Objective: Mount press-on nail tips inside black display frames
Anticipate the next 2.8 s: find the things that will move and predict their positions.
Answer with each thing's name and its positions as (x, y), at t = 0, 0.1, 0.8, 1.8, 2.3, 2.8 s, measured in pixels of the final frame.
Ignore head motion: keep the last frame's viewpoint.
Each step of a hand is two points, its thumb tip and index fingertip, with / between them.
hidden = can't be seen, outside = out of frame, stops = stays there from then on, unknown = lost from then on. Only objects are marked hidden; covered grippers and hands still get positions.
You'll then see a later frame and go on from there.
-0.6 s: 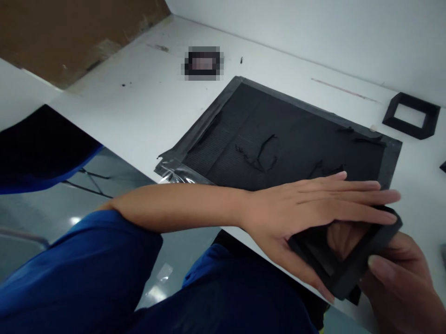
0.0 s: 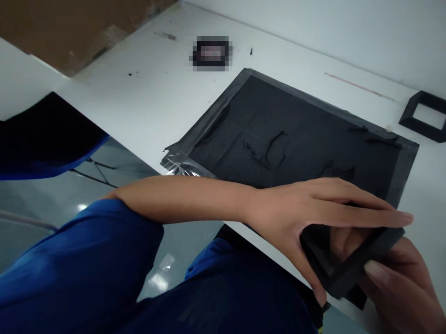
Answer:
black hinged display frame: (348, 249) (342, 243) (371, 253) (339, 246) (328, 241) (349, 250)
left hand: (351, 310)/(397, 231) (339, 305)/(398, 232) outside/(418, 235) (334, 170)/(321, 164) (336, 167)/(321, 170) (299, 307)/(396, 242)
right hand: (363, 264)/(353, 272) (352, 250)/(341, 258) unknown

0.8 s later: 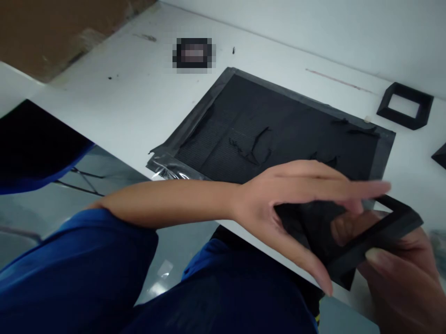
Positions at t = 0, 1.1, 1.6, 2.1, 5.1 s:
black hinged display frame: (343, 232) (319, 230) (308, 226) (327, 232) (328, 166)
left hand: (323, 309)/(382, 211) (315, 160)/(306, 157) (315, 157)/(304, 162) (282, 290)/(367, 221) (321, 157)/(326, 121)

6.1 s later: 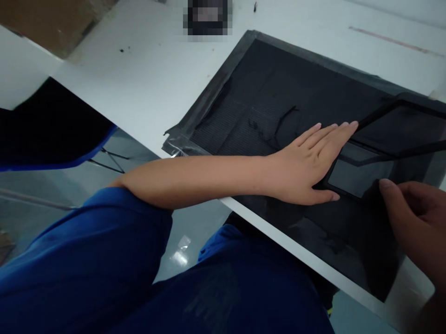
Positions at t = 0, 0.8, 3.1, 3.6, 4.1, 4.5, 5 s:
black hinged display frame: (378, 152) (380, 157) (411, 134) stops
left hand: (333, 193)/(355, 127) (325, 200)/(347, 121) (343, 217)/(392, 110) (378, 253)/(438, 183) (389, 256)/(425, 219) (388, 259)/(416, 234) (375, 261)/(398, 240)
right hand: (380, 190)/(383, 202) (361, 190)/(375, 197) unknown

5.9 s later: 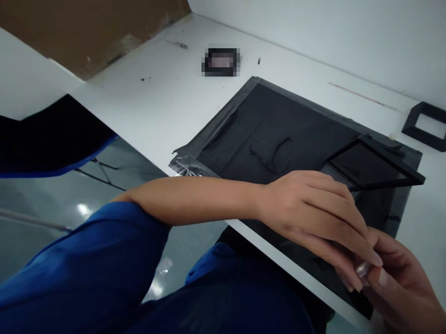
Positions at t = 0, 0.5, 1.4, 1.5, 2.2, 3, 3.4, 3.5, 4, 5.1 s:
pink press-on nail tip: (362, 269) (366, 257) (361, 227) (358, 224) (358, 209) (337, 201) (339, 194) stops
left hand: (340, 291)/(364, 262) (343, 279)/(365, 254) (350, 239)/(362, 218) (360, 226)/(363, 202) (349, 184)/(360, 166) (351, 187)/(362, 174) (349, 177)/(366, 163) (348, 175)/(366, 163) (346, 179)/(358, 167) (342, 175)/(344, 165)
right hand: (363, 269)/(357, 273) (369, 255)/(361, 245) (360, 230)/(356, 229) (362, 225)/(358, 225) (357, 215)/(360, 213) (343, 209)/(342, 201) (331, 227)/(330, 216) (301, 241)/(300, 227) (297, 253)/(292, 248) (296, 250)/(294, 256)

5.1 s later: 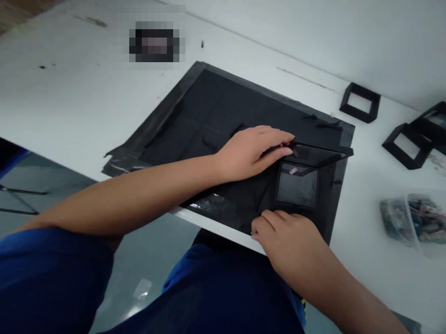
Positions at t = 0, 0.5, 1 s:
glittery press-on nail tip: (252, 233) (335, 226) (442, 216)

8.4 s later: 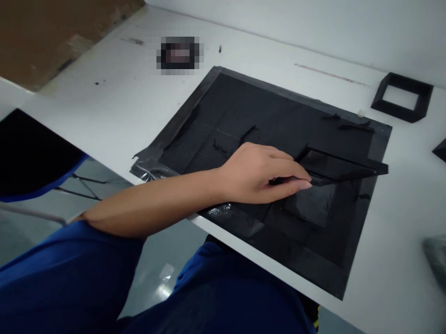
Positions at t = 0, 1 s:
left hand: (307, 188)/(307, 183) (296, 195)/(310, 189)

